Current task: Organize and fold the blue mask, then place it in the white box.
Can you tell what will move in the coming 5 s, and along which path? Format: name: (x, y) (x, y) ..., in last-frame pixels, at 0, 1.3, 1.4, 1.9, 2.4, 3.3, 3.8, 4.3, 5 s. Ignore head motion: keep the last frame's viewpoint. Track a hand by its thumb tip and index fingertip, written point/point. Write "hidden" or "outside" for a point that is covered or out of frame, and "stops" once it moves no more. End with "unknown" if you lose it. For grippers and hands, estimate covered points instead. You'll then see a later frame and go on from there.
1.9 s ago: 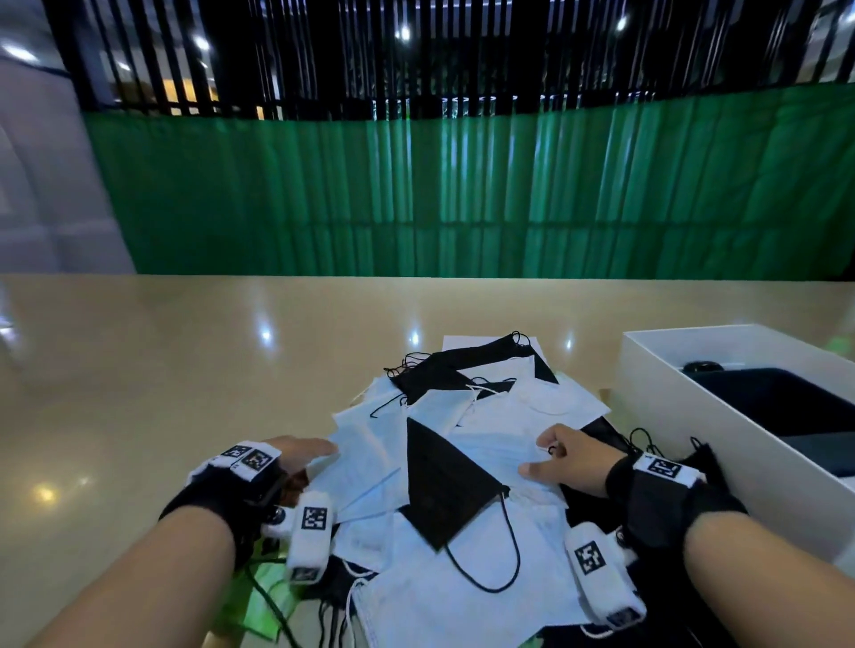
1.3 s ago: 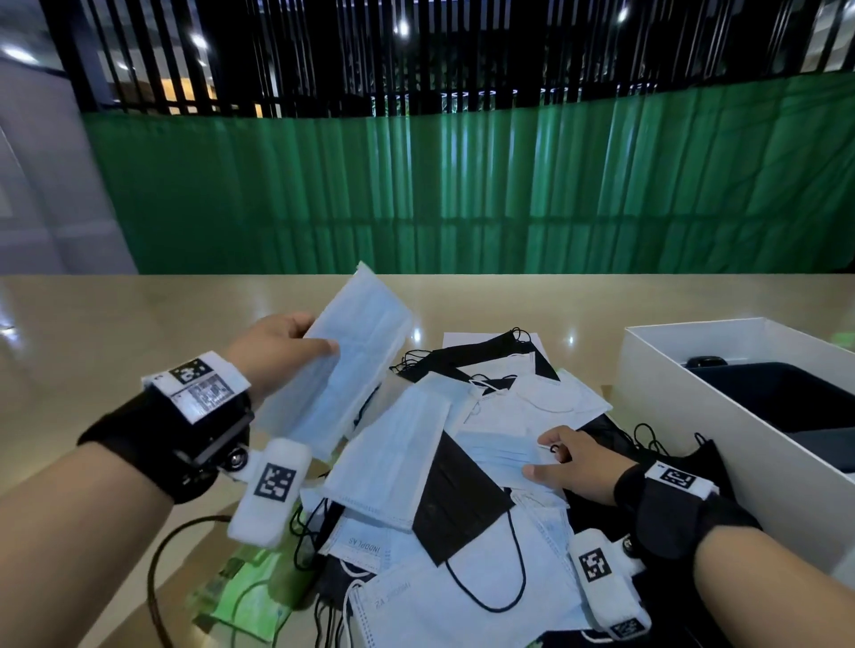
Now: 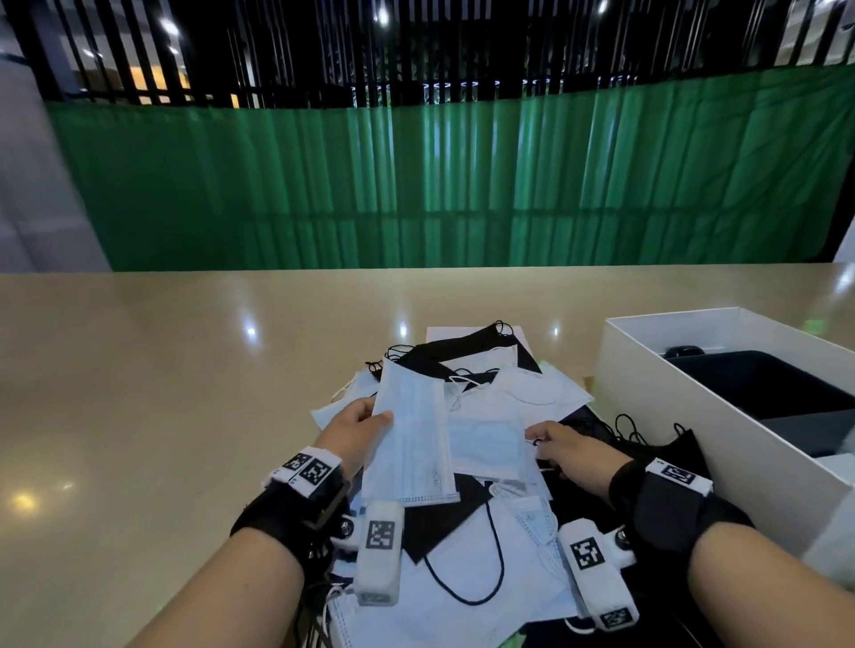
blue face mask stack: (409, 438) (407, 448) (408, 448) (427, 430) (403, 380) (436, 481) (435, 448) (427, 418) (480, 441)
blue face mask: (486, 448) (485, 442) (492, 418) (568, 334) (504, 365) (473, 353) (436, 446) hidden hidden
left hand: (392, 414)/(395, 411) (379, 420)/(384, 424) (378, 417)/(384, 421) (387, 409)/(397, 393) (372, 349)/(395, 334) (409, 390)/(431, 378) (405, 374)/(437, 387) (400, 392)/(410, 368) (319, 449)/(322, 458)
right hand: (535, 449)/(521, 439) (519, 455)/(543, 453) (531, 411)/(541, 411) (636, 276)/(635, 281) (538, 252)/(537, 257) (527, 273)/(523, 280) (470, 354)/(461, 360) (447, 387)/(446, 400) (494, 437)/(482, 432)

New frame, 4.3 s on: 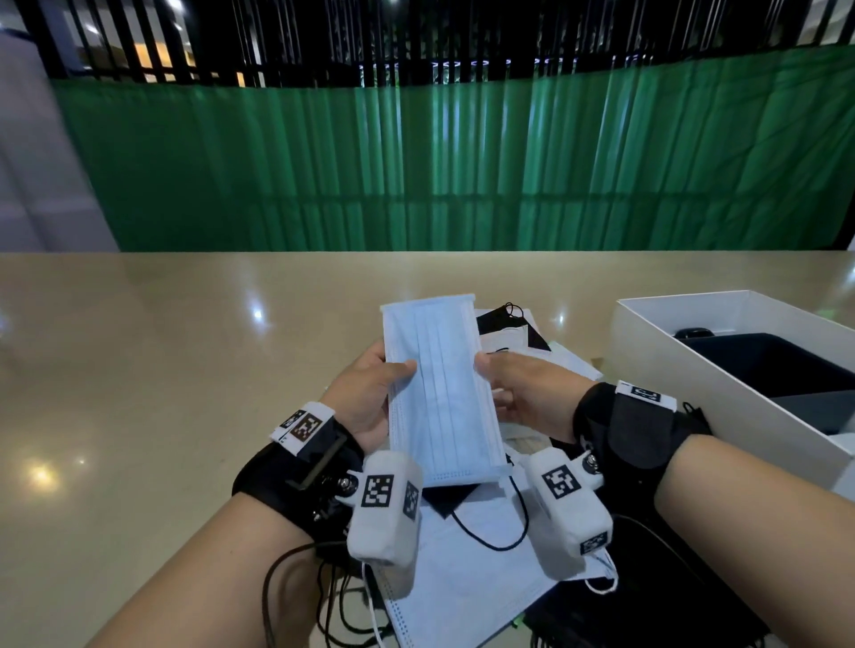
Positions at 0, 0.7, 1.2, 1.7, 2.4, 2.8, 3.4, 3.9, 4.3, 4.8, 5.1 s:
blue face mask stack: (442, 390) (492, 414) (491, 425) (494, 427) (499, 422) (499, 429) (495, 423) (488, 385) (481, 399) (426, 399) (433, 394)
blue face mask: hidden (383, 438) (385, 428) (370, 380) hidden hidden hidden hidden hidden hidden hidden
blue face mask: (468, 577) (468, 577) (468, 577) (468, 577) (468, 577) (468, 577) (468, 577) (468, 577) (468, 577) (468, 577) (493, 563)
left hand: (416, 365)/(426, 343) (337, 420)/(340, 428) (366, 412)/(356, 412) (344, 366)/(348, 357) (456, 424)/(459, 388) (466, 427)/(458, 387) (428, 397)/(431, 402) (476, 375)/(466, 364) (472, 395)/(482, 381) (419, 390)/(431, 386) (421, 375)/(434, 375)
right hand: (463, 360)/(460, 374) (506, 411)/(494, 406) (505, 417)/(502, 428) (519, 411)/(517, 408) (532, 390)/(509, 419) (508, 416)/(510, 415) (509, 408)/(501, 416) (498, 368)/(487, 364) (486, 378)/(493, 385) (549, 502)/(547, 479) (538, 487)/(562, 470)

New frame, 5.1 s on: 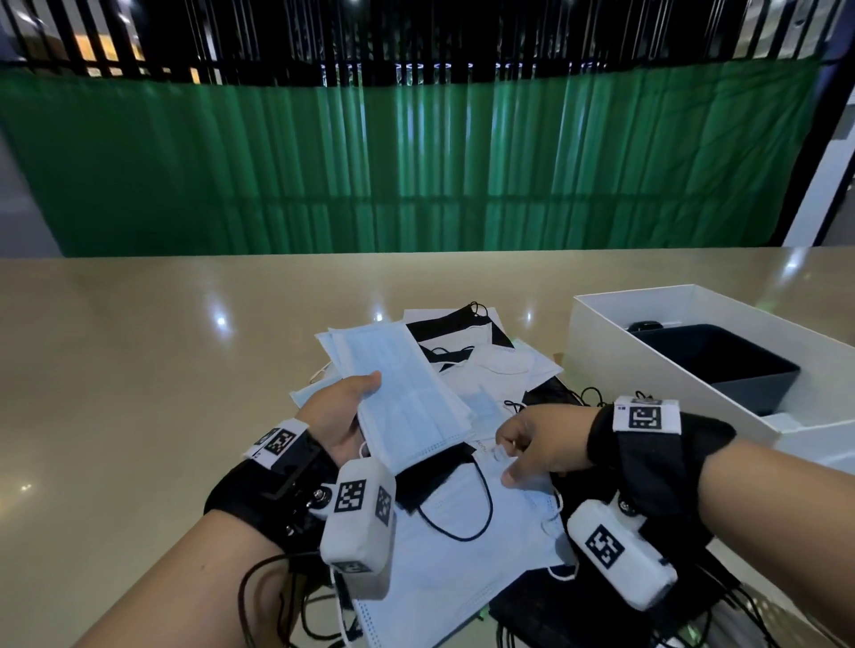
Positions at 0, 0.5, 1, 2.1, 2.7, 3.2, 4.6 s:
blue face mask stack: (398, 394) (425, 409) (422, 426) (422, 427) (422, 429) (420, 427) (429, 423)
blue face mask: (448, 554) (562, 413) (518, 290) (492, 379) (492, 394) (453, 340) hidden
blue face mask: (524, 494) (588, 364) (529, 326) (532, 409) (520, 414) (520, 414) (506, 387)
left hand: (385, 375)/(399, 375) (409, 395)/(422, 401) (399, 401)/(416, 418) (398, 401)/(417, 417) (400, 401)/(417, 418) (378, 391)/(411, 403) (415, 416)/(421, 426)
right hand: (502, 480)/(524, 462) (593, 308)/(600, 317) (595, 272)/(593, 274) (520, 409)/(513, 390) (544, 394)/(531, 392) (494, 334)/(478, 339) (527, 403)/(544, 375)

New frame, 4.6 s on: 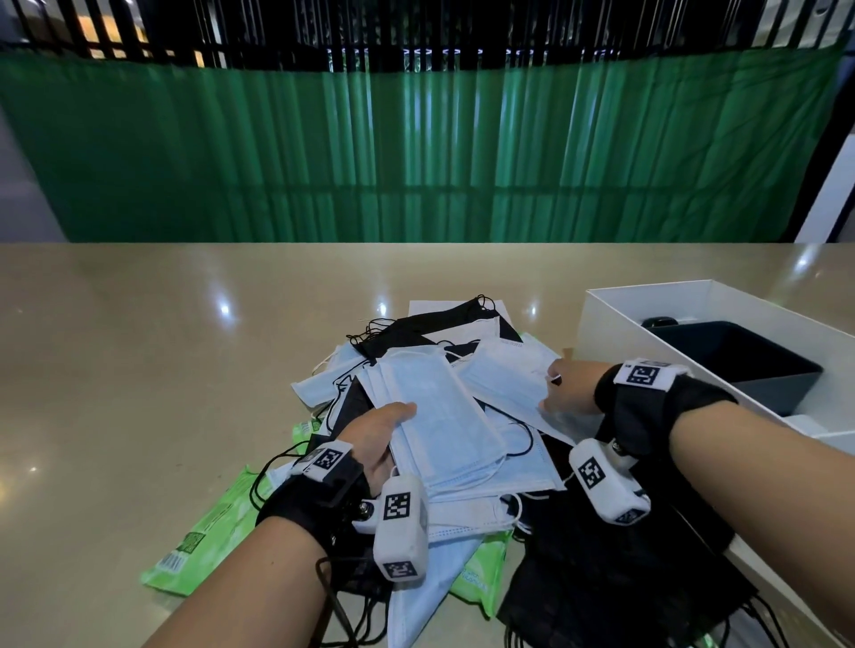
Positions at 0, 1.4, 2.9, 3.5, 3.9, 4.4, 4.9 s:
blue face mask stack: (436, 418) (442, 404) (455, 363) (466, 391) (510, 353) (755, 234) (824, 336)
blue face mask: (518, 383) (446, 397) hidden hidden hidden hidden hidden
left hand: (421, 411)/(427, 421) (450, 400)/(437, 387) (459, 362)/(466, 345) (457, 437)/(459, 436) (493, 377)/(492, 379) (530, 365)/(542, 373) (541, 446)/(533, 420)
right hand: (536, 400)/(554, 371) (480, 407)/(496, 405) (486, 362)/(464, 323) (469, 346)/(453, 253) (534, 287)/(551, 294) (846, 182)/(854, 190) outside

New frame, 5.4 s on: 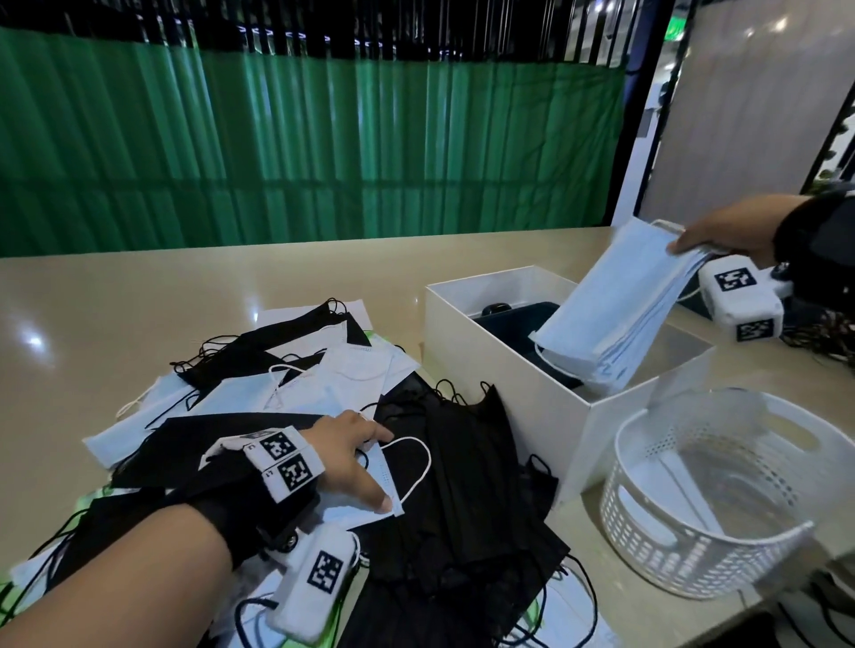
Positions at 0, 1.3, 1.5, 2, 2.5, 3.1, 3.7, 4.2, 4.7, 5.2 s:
blue face mask stack: (619, 307) hidden hidden hidden hidden (591, 389) stops
blue face mask: (354, 492) (310, 449) (298, 404) (386, 340) (387, 328) (209, 413) (243, 429) (249, 435) (257, 397) (307, 406)
blue face mask: hidden hidden hidden hidden hidden hidden hidden (348, 381) (430, 296) (312, 404)
left hand: (393, 501)/(397, 431) (326, 431)/(306, 434) (314, 368)/(295, 381) (337, 304)/(334, 302) (302, 362)/(326, 341) (181, 413)/(200, 380) (203, 418)/(228, 392) (205, 411)/(236, 391) (210, 365)/(247, 342) (257, 366)/(279, 349)
right hand: (678, 256)/(694, 265) (492, 272)/(499, 288) (448, 295)/(454, 309) (409, 305)/(408, 366) (416, 303)/(401, 282) (340, 444)/(350, 453) (366, 417)/(365, 427) (369, 361)/(369, 371) (451, 224)/(456, 232) (343, 313)/(324, 312)

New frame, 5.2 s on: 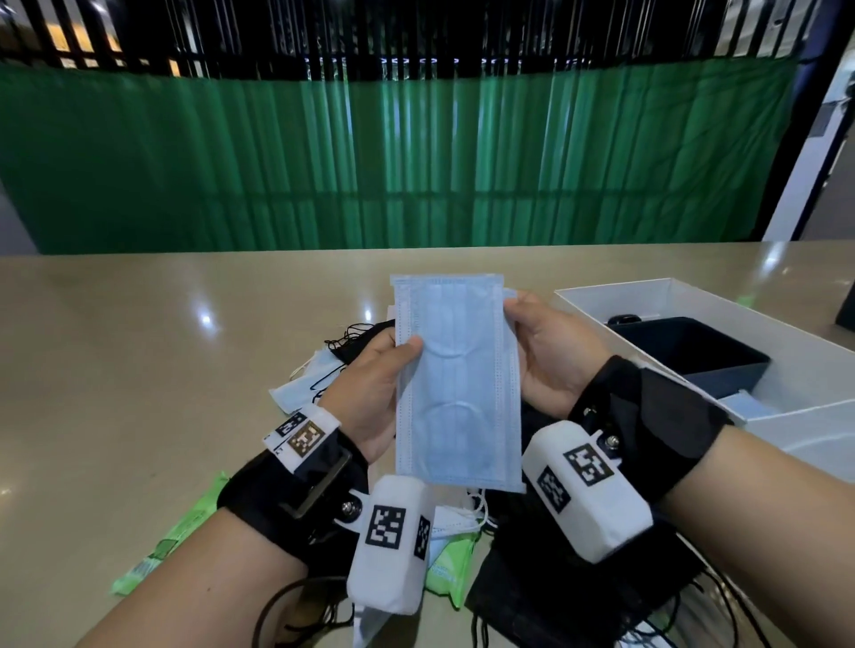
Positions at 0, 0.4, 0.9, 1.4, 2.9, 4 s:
blue face mask: (454, 382) (436, 388) (406, 354) (246, 323) (332, 375) (363, 385)
blue face mask: (428, 495) (428, 495) (428, 495) (428, 495) (543, 429) (511, 327)
left hand: (423, 342)/(435, 332) (407, 360)/(405, 350) (403, 339)/(419, 329) (255, 310)/(273, 308) (315, 349)/(337, 353) (342, 354)/(361, 356)
right hand: (491, 306)/(470, 305) (497, 316)/(469, 350) (436, 376)/(430, 378) (451, 461)/(461, 477) (546, 403)/(540, 401) (523, 269)/(537, 284)

